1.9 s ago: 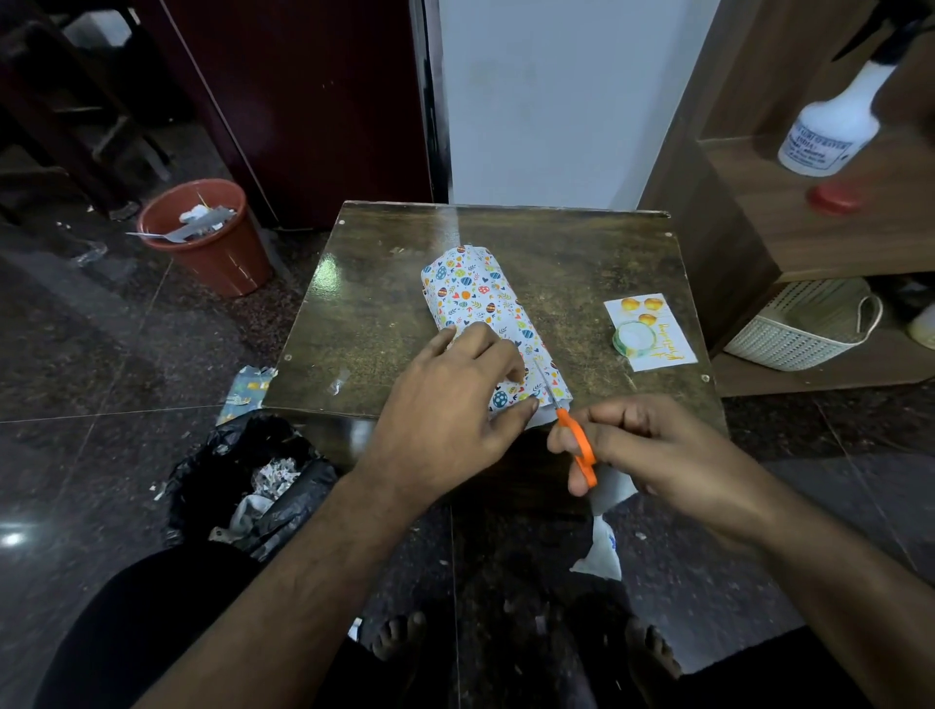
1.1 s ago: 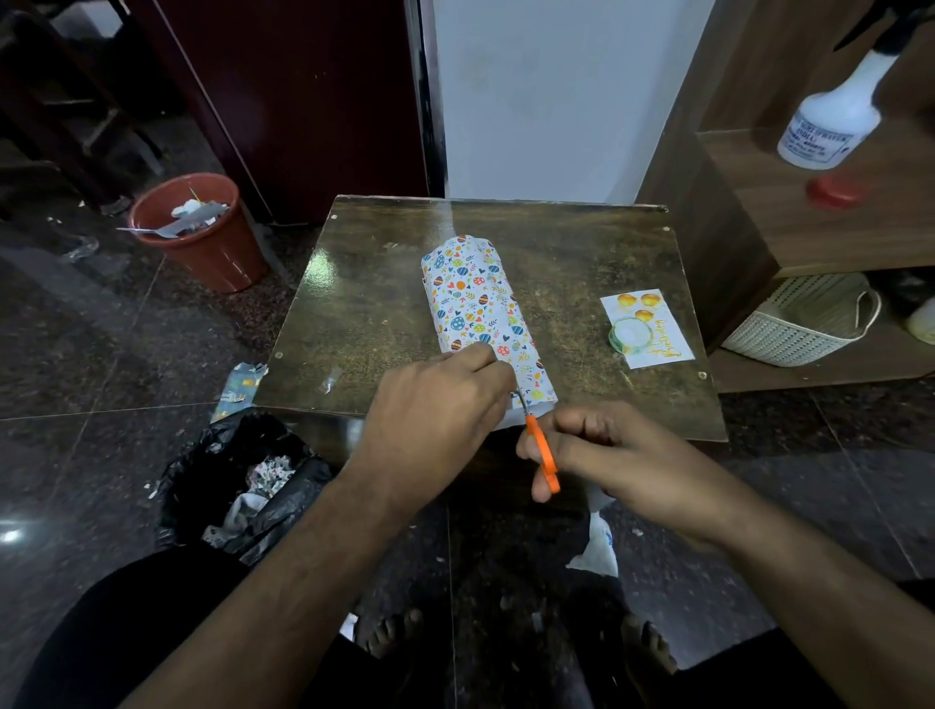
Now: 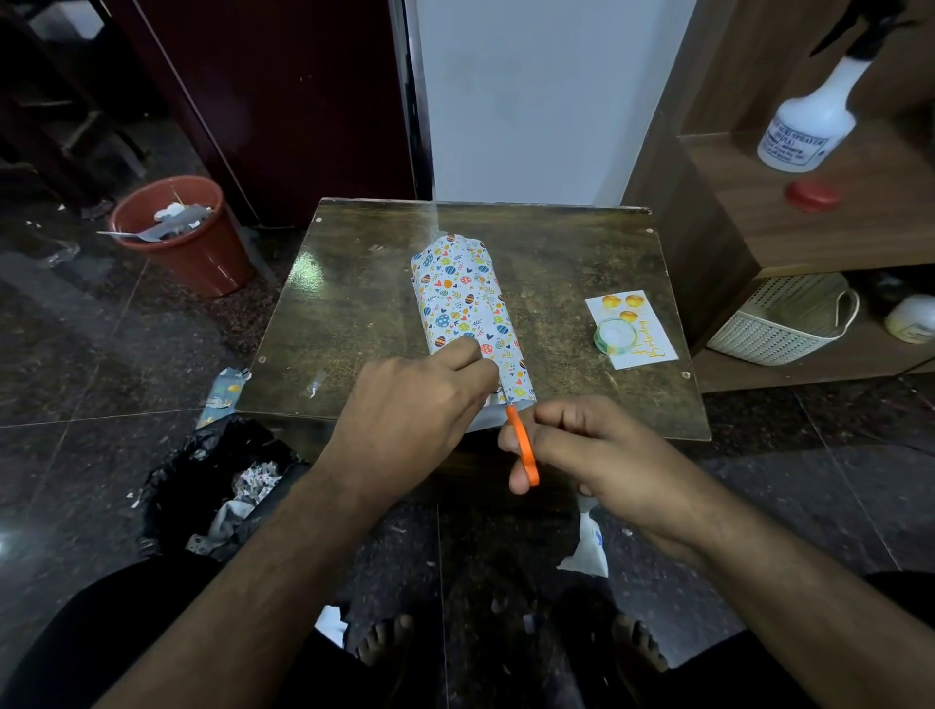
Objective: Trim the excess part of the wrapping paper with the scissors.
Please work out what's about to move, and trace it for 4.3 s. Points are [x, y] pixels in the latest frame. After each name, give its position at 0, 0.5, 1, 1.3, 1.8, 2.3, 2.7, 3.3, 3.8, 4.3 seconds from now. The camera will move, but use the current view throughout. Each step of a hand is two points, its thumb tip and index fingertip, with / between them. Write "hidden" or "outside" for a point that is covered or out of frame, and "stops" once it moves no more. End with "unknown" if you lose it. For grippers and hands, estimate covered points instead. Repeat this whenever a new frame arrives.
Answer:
orange-handled scissors: [516, 422] [515, 414] [511, 403] [516, 402] [523, 395] [519, 385] [516, 383] [524, 374] [529, 366] [533, 361]
colourful patterned wrapping paper: [467, 319] [469, 318] [474, 317] [479, 316] [491, 312] [496, 308] [498, 308] [512, 315] [521, 312] [524, 314]
left hand: [489, 384]/[475, 390] [489, 389]/[478, 394] [491, 388]/[484, 390] [489, 386]/[484, 386] [488, 378]/[486, 382] [489, 377]/[498, 378] [489, 372]/[492, 368] [491, 369]/[491, 369] [498, 374]/[502, 377] [503, 371]/[506, 374]
right hand: [518, 424]/[504, 453] [517, 419]/[505, 447] [504, 409]/[505, 446] [517, 410]/[509, 440] [517, 395]/[512, 431] [508, 388]/[495, 418] [508, 390]/[499, 421] [518, 373]/[498, 401] [523, 363]/[505, 395] [528, 357]/[512, 395]

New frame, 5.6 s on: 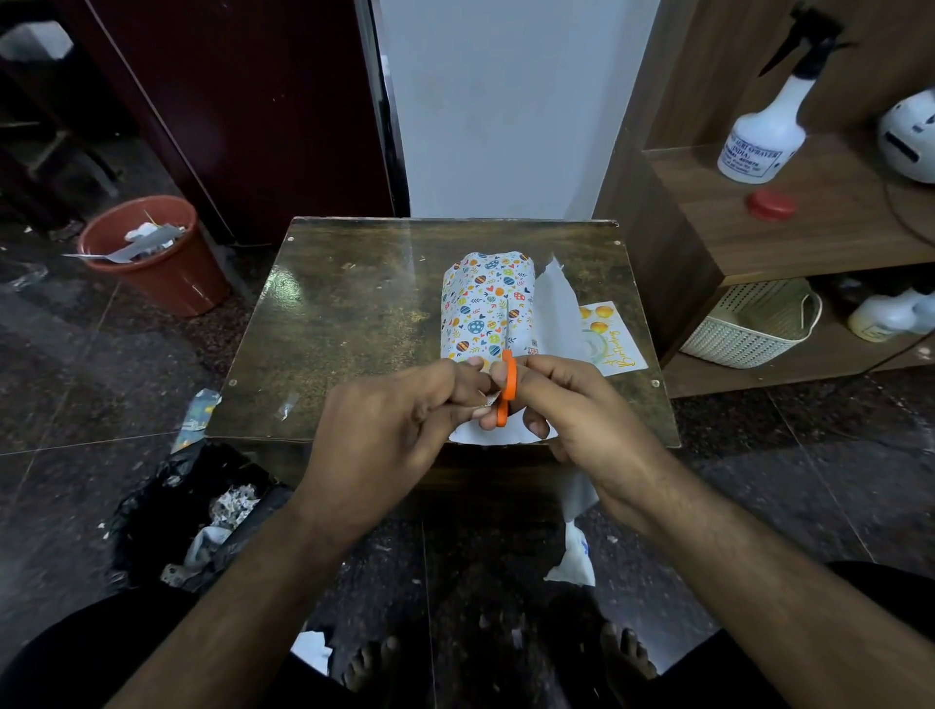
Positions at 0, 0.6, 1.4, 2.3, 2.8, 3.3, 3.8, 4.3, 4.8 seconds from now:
orange-handled scissors: [508, 368] [511, 366] [516, 360] [515, 355] [522, 349] [520, 348] [520, 347] [524, 337] [520, 338]
left hand: [472, 401]/[478, 393] [472, 405]/[479, 408] [484, 409]/[473, 417] [485, 414]/[476, 420] [493, 422]/[484, 423] [489, 419]/[486, 419] [486, 412]/[478, 416] [492, 422]/[484, 422] [497, 429]/[491, 430]
right hand: [499, 364]/[484, 400] [500, 362]/[490, 400] [501, 353]/[497, 396] [506, 354]/[497, 392] [515, 345]/[502, 383] [515, 348]/[506, 387] [512, 344]/[508, 388] [512, 338]/[506, 375] [508, 343]/[494, 375]

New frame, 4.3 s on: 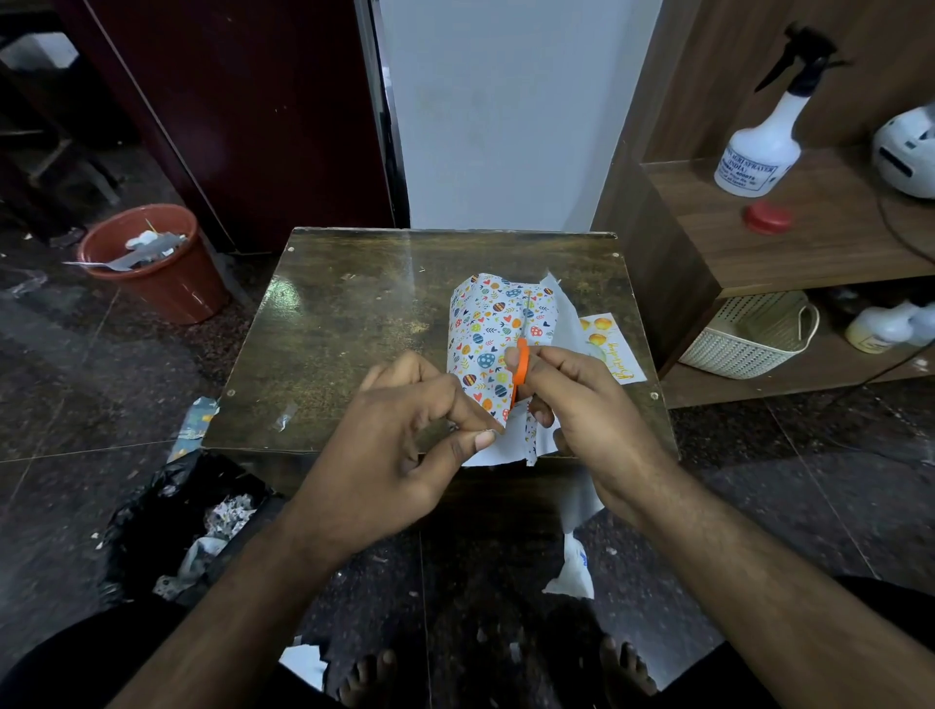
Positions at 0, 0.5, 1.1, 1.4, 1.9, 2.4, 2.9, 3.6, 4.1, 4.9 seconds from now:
colourful patterned wrapping paper: [498, 351] [494, 358] [497, 357] [496, 358] [494, 367] [492, 368] [492, 376] [491, 378] stops
left hand: [491, 436]/[483, 436] [496, 443]/[490, 443] [498, 451]/[490, 455] [498, 458]/[489, 460] [499, 468]/[491, 466] [494, 477]/[484, 475] [494, 481]/[481, 477] [490, 487]/[481, 483] [486, 491]/[479, 490] [487, 498]/[479, 497]
right hand: [511, 351]/[505, 388] [507, 356]/[493, 388] [511, 347]/[516, 387] [513, 347]/[520, 390] [508, 354]/[494, 386] [512, 354]/[498, 376] [514, 353]/[505, 386] [511, 354]/[503, 387] [510, 347]/[525, 390] [515, 343]/[518, 387]

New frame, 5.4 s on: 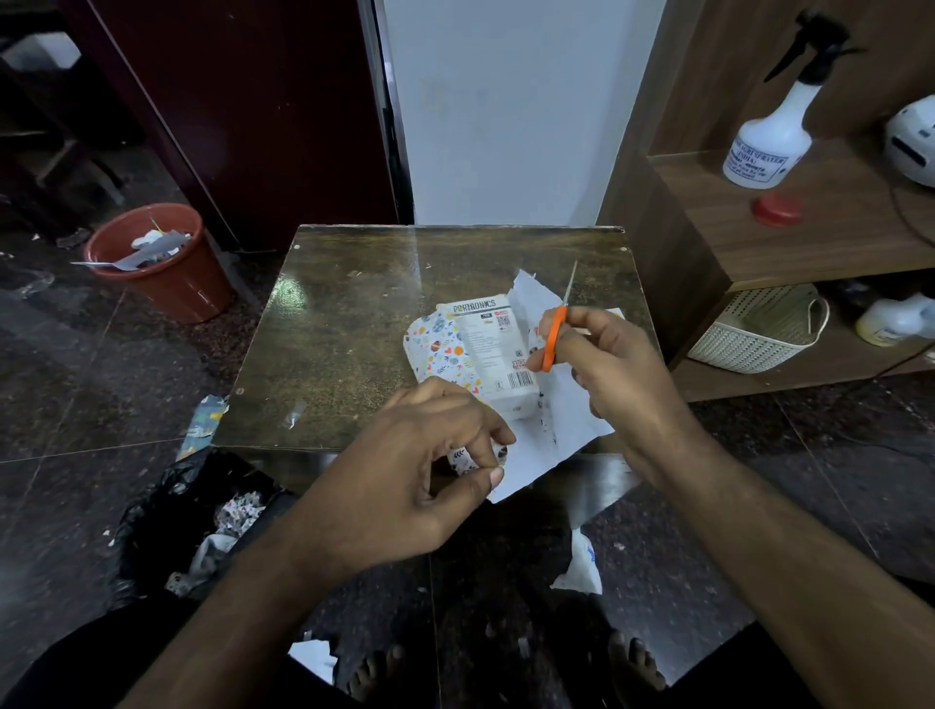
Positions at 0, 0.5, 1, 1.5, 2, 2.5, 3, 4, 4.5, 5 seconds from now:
orange-handled scissors: [557, 322] [569, 334] [570, 369] [553, 387] [560, 382] [560, 382] [560, 382] [557, 387] [592, 366] [599, 295]
colourful patterned wrapping paper: [529, 417] [542, 413] [551, 415] [529, 444] [539, 434] [532, 404] [535, 412] [528, 403] [547, 397] [550, 388]
white medicine box: [494, 351] [494, 351] [485, 334] [480, 336] [474, 331] [467, 318] stops
thin strip of wrapping paper: hidden [544, 411] hidden hidden hidden [560, 238] [562, 242] [539, 271] stops
left hand: [496, 473]/[488, 475] [519, 444]/[513, 445] [562, 439]/[537, 438] [559, 417]/[542, 428] [537, 373]/[538, 406] [540, 313]/[536, 349] [547, 327]/[540, 359] [539, 328]/[539, 354] [550, 321]/[546, 347] [554, 312]/[545, 328]
right hand: [551, 328]/[538, 322] [567, 360]/[587, 352] [567, 373]/[586, 371] [553, 355]/[569, 347] [548, 332]/[546, 337] [596, 235]/[596, 229] [519, 282]/[548, 238] [528, 347]/[540, 342] [561, 327]/[566, 329] [600, 286]/[598, 261]

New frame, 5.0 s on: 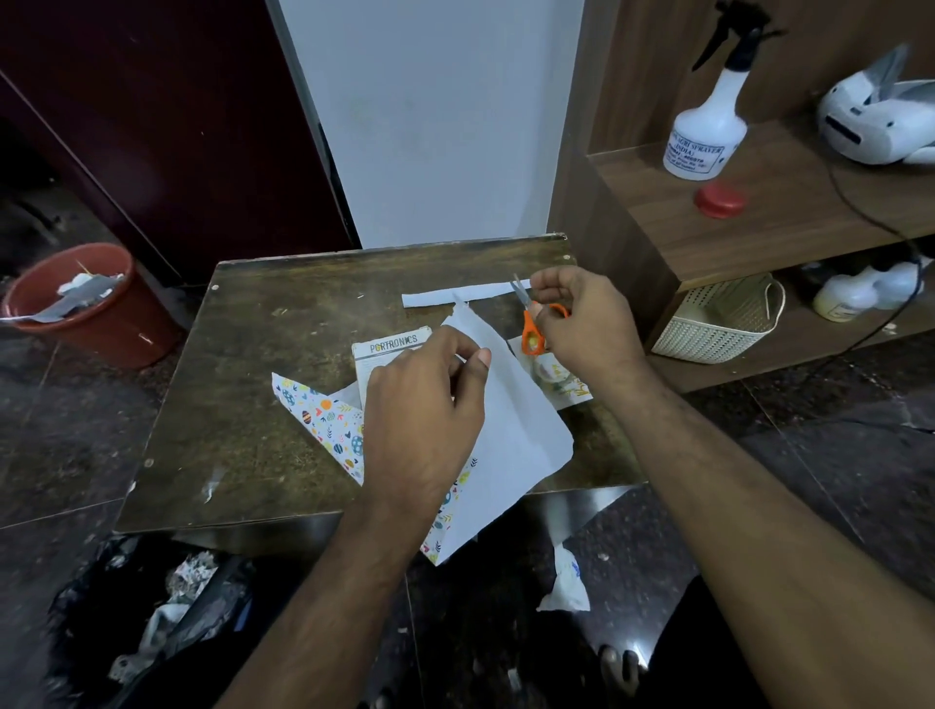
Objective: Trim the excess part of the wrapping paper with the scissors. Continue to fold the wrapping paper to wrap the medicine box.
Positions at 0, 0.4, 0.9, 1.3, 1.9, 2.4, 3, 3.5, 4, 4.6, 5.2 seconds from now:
orange-handled scissors: [535, 317] [522, 309] [522, 336] stops
colourful patterned wrapping paper: [491, 425] [480, 428] [457, 468] [411, 502] [414, 517] [414, 517] [414, 517] [410, 525] stops
white medicine box: [389, 357] [381, 361] [424, 407] [410, 413] [418, 427] [417, 435] [426, 428] [425, 432] [416, 444] [407, 448] [404, 448]
left hand: [482, 345]/[477, 362] [473, 338]/[468, 335] [403, 335]/[389, 315] [340, 336]/[328, 346] [379, 374]/[364, 382] [388, 385]/[361, 391] [402, 390]/[363, 377] [405, 390]/[366, 381] [402, 396]/[363, 380] [360, 374]/[379, 382] [377, 392]/[373, 392]
right hand: [540, 303]/[535, 276] [512, 313]/[506, 296] [446, 332]/[464, 321] [385, 373]/[421, 352] [382, 382]/[404, 347] [371, 394]/[393, 342] [470, 384]/[493, 332] [434, 371]/[435, 317] [421, 403]/[411, 340] [383, 409]/[377, 367] [402, 418]/[383, 381]

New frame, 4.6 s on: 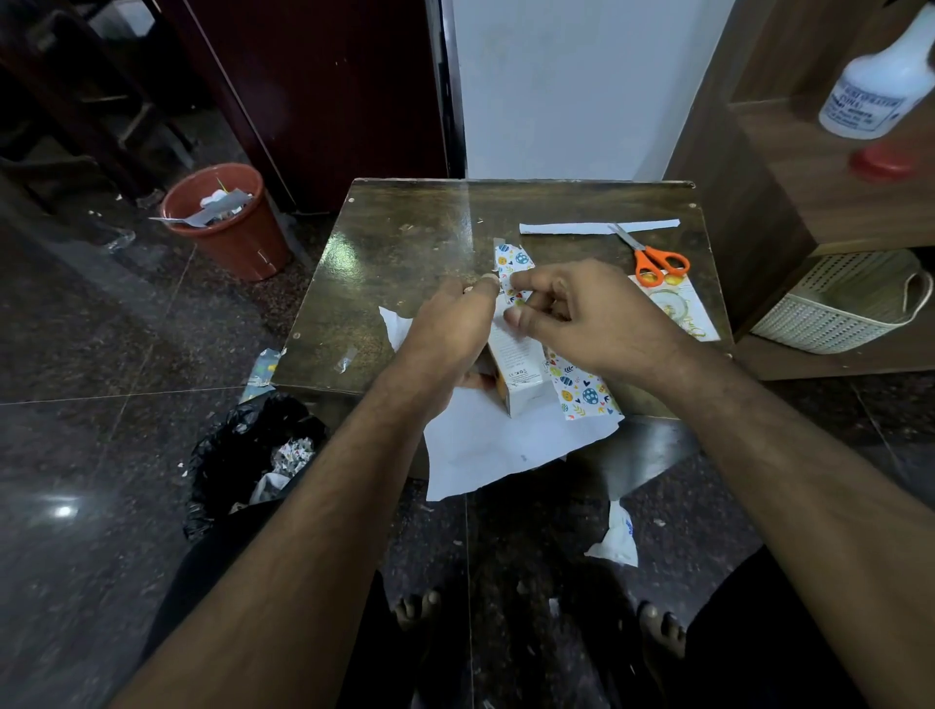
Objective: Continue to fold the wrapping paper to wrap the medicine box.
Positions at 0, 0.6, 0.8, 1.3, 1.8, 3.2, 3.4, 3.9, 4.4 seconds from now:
colourful patterned wrapping paper: [511, 418] [511, 420] [511, 420] [490, 416] [537, 409] [531, 368] [534, 368] [529, 367] [502, 369]
white medicine box: [519, 355] [516, 354] [516, 355] [509, 350] [509, 353] hidden hidden hidden [503, 295]
left hand: [490, 279]/[500, 293] [502, 298]/[494, 300] [496, 296]/[495, 301] [438, 300]/[391, 269] [449, 314]/[421, 277] [484, 284]/[478, 244] [490, 281]/[483, 242] [486, 281]/[482, 243] [475, 278]/[465, 242]
right hand: [508, 311]/[502, 277] [522, 324]/[509, 288] [515, 327]/[503, 288] [514, 322]/[498, 292] [511, 324]/[496, 294] [528, 313]/[524, 249] [547, 305]/[535, 259] [538, 293]/[528, 298] [544, 276]/[516, 272]

